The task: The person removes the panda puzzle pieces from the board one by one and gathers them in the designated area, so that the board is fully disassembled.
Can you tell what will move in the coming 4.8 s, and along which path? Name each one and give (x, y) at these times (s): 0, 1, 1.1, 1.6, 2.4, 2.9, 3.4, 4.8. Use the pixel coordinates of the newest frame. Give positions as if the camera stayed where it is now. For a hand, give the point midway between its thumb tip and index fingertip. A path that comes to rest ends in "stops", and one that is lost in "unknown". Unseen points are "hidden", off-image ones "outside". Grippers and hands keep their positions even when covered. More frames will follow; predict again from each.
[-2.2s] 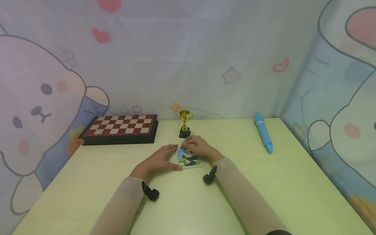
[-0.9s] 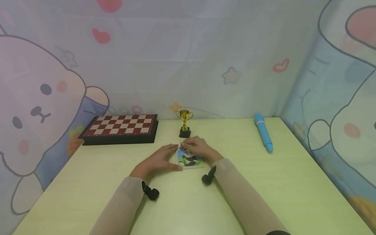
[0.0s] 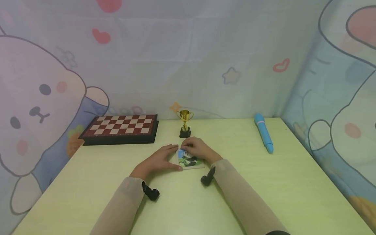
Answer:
blue sky corner puzzle piece: (181, 153) (181, 153) (181, 153) (181, 153) (181, 153) (181, 150) (183, 148) (209, 149)
right hand: (181, 146) (182, 147) (182, 147) (182, 148) (181, 146) (181, 144) (180, 144) (204, 143)

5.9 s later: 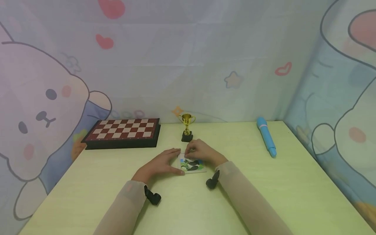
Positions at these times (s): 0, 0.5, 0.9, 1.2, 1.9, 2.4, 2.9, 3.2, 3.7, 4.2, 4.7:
panda face puzzle piece: (190, 156) (190, 156) (190, 156) (190, 156) (191, 154) (191, 153) (197, 148) (214, 149) (219, 151) (216, 151) hidden
right hand: (184, 154) (185, 152) (185, 152) (185, 152) (186, 152) (187, 153) (194, 146) (210, 144) (214, 147) (214, 147) (203, 146)

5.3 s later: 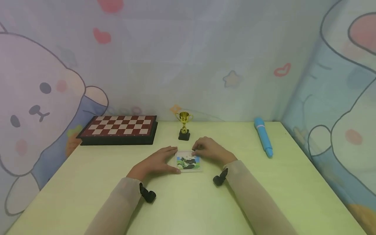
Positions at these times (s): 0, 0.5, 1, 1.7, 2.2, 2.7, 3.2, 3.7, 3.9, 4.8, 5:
panda ear and sky corner puzzle piece: (195, 155) (196, 154) (196, 150) (216, 145) (230, 150) stops
right hand: (191, 150) (191, 150) (191, 148) (209, 141) (223, 143) (221, 145) (216, 140) (179, 154) (177, 157) stops

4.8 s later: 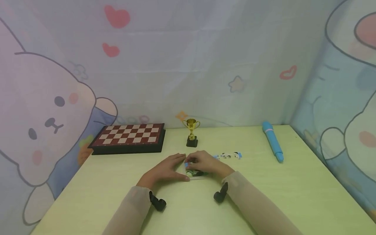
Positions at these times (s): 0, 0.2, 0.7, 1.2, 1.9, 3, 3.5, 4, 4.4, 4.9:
blue and green bamboo puzzle piece: (187, 166) (188, 165) (189, 165) (192, 159) (215, 158) (218, 165) stops
right hand: (184, 162) (185, 163) (185, 163) (188, 156) (211, 155) (213, 160) (201, 157) (193, 163) stops

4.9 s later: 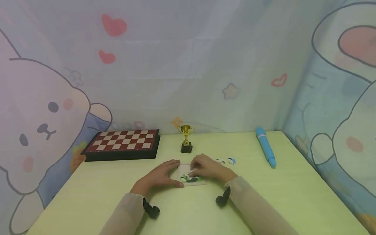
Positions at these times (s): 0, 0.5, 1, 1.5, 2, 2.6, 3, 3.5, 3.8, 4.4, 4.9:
black and white panda body puzzle piece: (192, 172) (193, 172) (192, 171) (192, 169) (192, 169) (192, 171) (193, 171) (201, 163) (217, 165) (224, 171) (224, 171)
right hand: (189, 169) (189, 170) (188, 168) (187, 165) (187, 166) (188, 166) (188, 167) (195, 159) (212, 159) (217, 163) (217, 165)

